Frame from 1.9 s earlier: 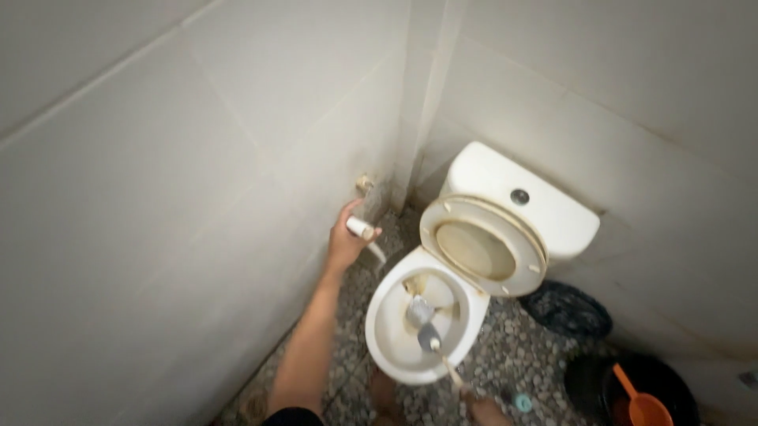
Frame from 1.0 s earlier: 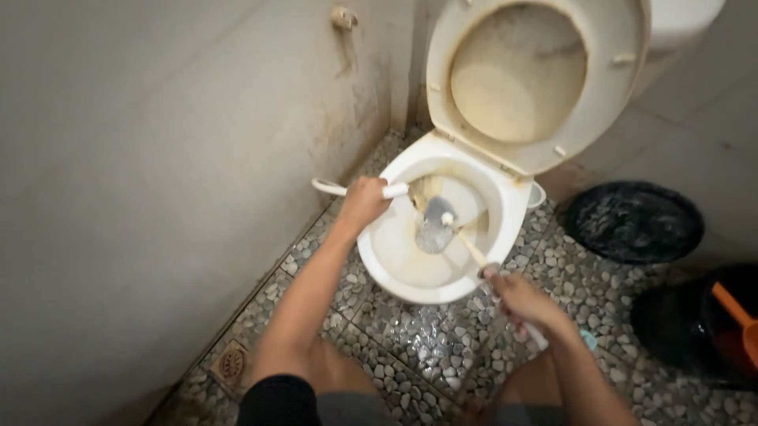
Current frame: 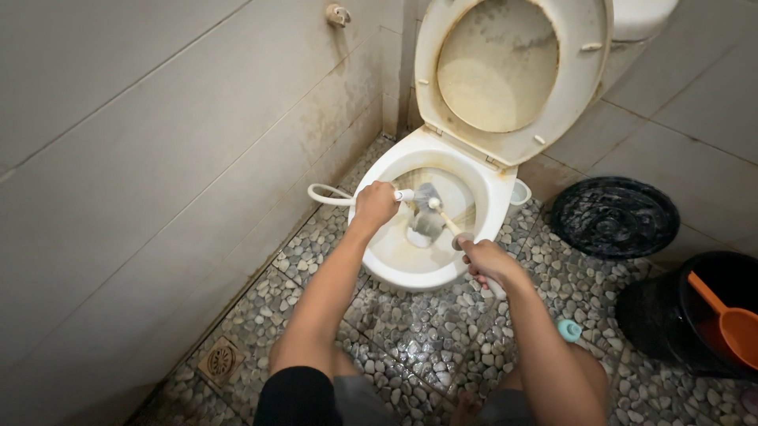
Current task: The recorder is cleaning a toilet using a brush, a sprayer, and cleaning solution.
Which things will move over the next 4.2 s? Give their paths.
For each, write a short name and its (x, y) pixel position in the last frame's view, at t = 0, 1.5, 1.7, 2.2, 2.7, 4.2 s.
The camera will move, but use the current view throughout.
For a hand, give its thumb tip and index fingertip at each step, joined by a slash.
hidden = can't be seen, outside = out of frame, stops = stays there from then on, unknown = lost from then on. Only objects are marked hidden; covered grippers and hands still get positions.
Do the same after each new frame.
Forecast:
white bidet sprayer: (398, 195) (347, 222) (348, 224) (344, 214) (347, 212) (353, 214)
toilet brush with grey head: (455, 231) (408, 239) (422, 249) (404, 241) (413, 271) (418, 227)
left hand: (395, 201)/(392, 200) (355, 227)/(354, 223) (353, 226)/(350, 222) (351, 220)/(349, 220) (354, 215)/(351, 215) (357, 216)/(355, 216)
right hand: (459, 240)/(463, 263) (416, 238)/(427, 262) (429, 255)/(429, 280) (413, 254)/(422, 282) (418, 276)/(422, 288) (419, 237)/(437, 252)

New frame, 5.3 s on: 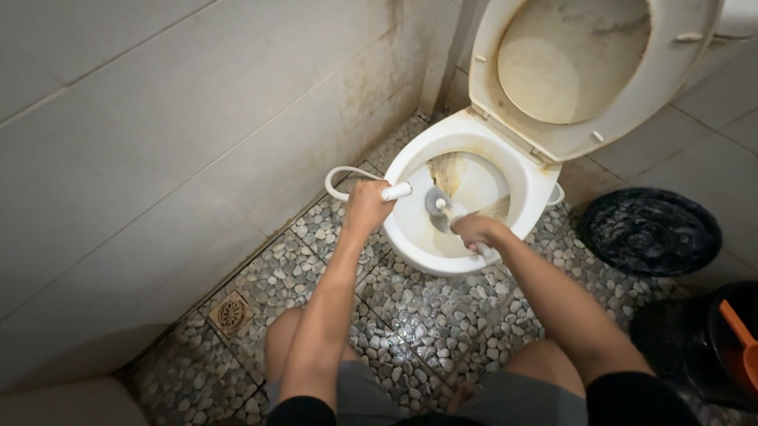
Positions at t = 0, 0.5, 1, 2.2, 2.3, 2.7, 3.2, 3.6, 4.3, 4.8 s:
white bidet sprayer: (392, 192) (392, 193) (390, 195) (401, 196) (401, 194) (399, 186) (386, 162) (378, 146) (366, 144) (369, 138)
toilet brush with grey head: (456, 220) (452, 230) (506, 185) (458, 228) (481, 220) (474, 209) (496, 213) (467, 217) (490, 220) (462, 220)
left hand: (390, 193)/(390, 193) (391, 193)/(389, 194) (391, 195)/(390, 193) (403, 196)/(402, 196) (403, 195)/(402, 195) (399, 194)/(401, 191) (391, 170)/(392, 166) (384, 146)/(383, 146) (372, 144)/(371, 144) (374, 140)/(372, 143)
right hand: (458, 235)/(463, 245) (456, 220)/(469, 228) (518, 196)/(523, 194) (480, 228)/(489, 226) (491, 221)/(504, 221) (488, 216)/(494, 216) (512, 221)/(514, 226) (486, 229)/(478, 235) (509, 225)/(511, 228) (476, 216)/(497, 236)

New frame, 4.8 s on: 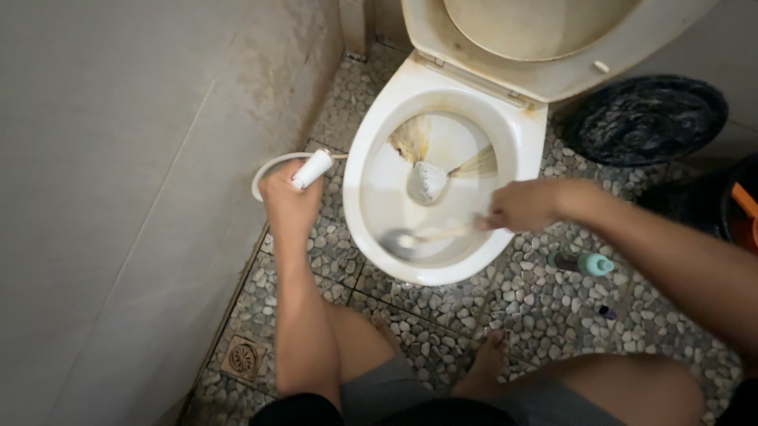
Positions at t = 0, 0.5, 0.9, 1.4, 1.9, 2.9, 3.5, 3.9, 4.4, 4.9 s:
white bidet sprayer: (309, 170) (311, 174) (311, 182) (313, 179) (316, 185) (323, 186) (305, 192) (325, 193) (323, 195) (333, 189)
toilet brush with grey head: (459, 230) (477, 229) (443, 215) (458, 227) (477, 241) (415, 206) (441, 222) (417, 262) (407, 240) (400, 247)
left hand: (317, 171)/(315, 176) (319, 173)/(317, 168) (321, 180)/(318, 177) (317, 181)/(316, 178) (320, 185)/(319, 182) (333, 186)/(331, 178) (316, 198)/(316, 187) (331, 193)/(330, 188) (333, 194)/(330, 191) (342, 189)/(338, 184)
right hand: (477, 225)/(506, 235) (488, 222)/(511, 228) (472, 219)/(492, 224) (473, 219)/(511, 231) (486, 232)/(516, 243) (422, 204)/(434, 226) (452, 250)/(457, 271) (424, 274)/(428, 290) (417, 253)/(422, 274) (413, 266)/(417, 271)

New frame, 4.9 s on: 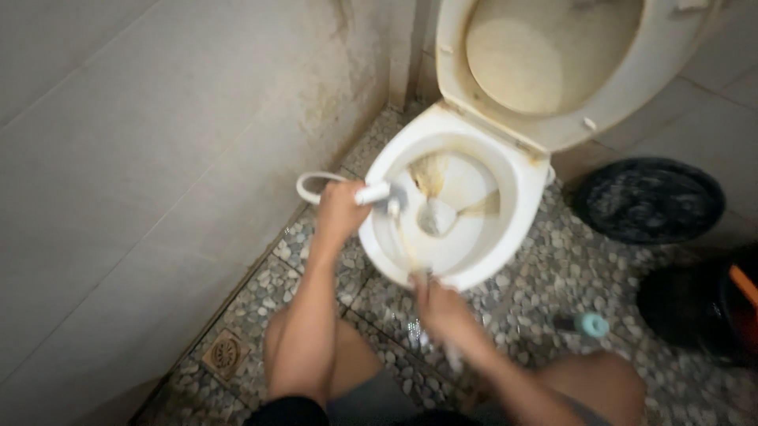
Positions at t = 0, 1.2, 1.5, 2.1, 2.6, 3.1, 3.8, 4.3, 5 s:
white bidet sprayer: (370, 194) (422, 203) (423, 202) (417, 191) (401, 177) (397, 172) (392, 175) stops
toilet brush with grey head: (415, 263) (476, 241) (476, 241) (476, 221) (431, 243) (452, 213) (498, 170) (500, 206) (480, 195)
left hand: (377, 196)/(375, 191) (417, 206)/(413, 209) (415, 205)/(412, 208) (409, 193)/(408, 194) (401, 180)/(398, 172) (396, 174)/(394, 173) (394, 174)/(391, 174) (386, 172)/(384, 171) (386, 171)/(384, 173)
right hand: (422, 281)/(426, 290) (475, 255)/(477, 275) (475, 257)/(477, 276) (486, 230)/(478, 234) (441, 245)/(436, 253) (453, 229)/(453, 240) (529, 184)/(533, 183) (517, 215)/(517, 209) (507, 198)/(508, 198)

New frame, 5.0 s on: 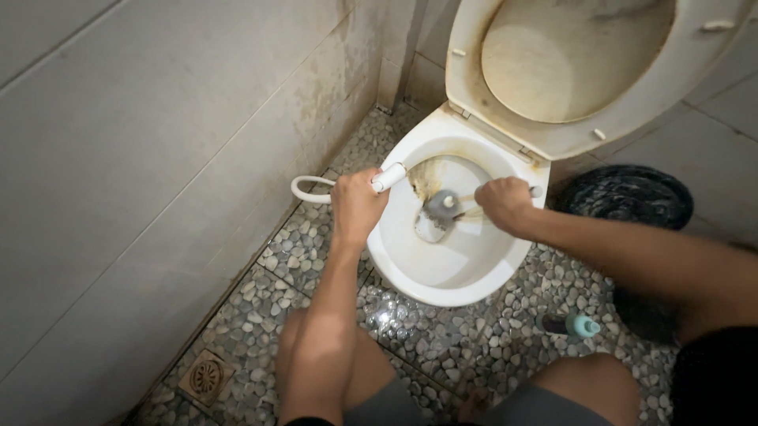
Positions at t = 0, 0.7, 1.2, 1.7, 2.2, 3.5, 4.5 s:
toilet brush with grey head: (471, 199) (491, 189) (485, 196) (476, 196) (490, 196) (426, 245) (438, 223)
right hand: (498, 202)/(498, 202) (507, 189)/(507, 190) (505, 201)/(505, 203) (500, 204)/(500, 204) (517, 207)/(514, 206) (448, 255)/(434, 253) (446, 240)/(438, 244)

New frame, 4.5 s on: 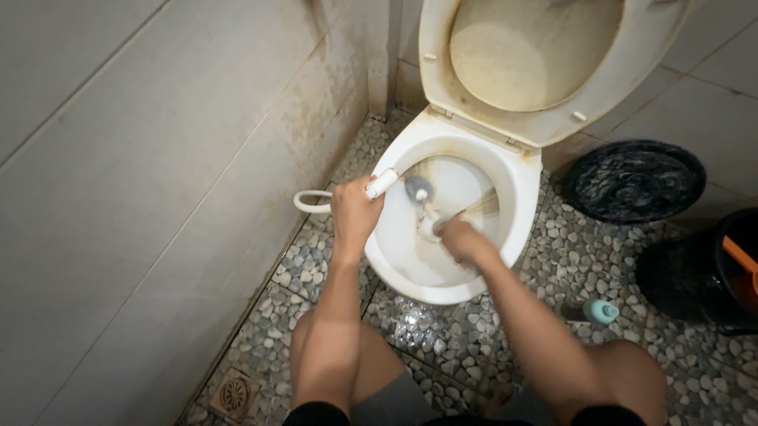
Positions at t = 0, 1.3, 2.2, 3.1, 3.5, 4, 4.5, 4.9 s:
toilet brush with grey head: (436, 219) (460, 200) (490, 202) (471, 247) (449, 249) (441, 223) (446, 241) (450, 240)
right hand: (445, 236)/(438, 240) (484, 204)/(485, 201) (507, 211)/(508, 201) (488, 265)/(487, 260) (474, 258)/(474, 257) (462, 246)/(462, 247) (469, 250)/(455, 251) (470, 253)/(458, 255)

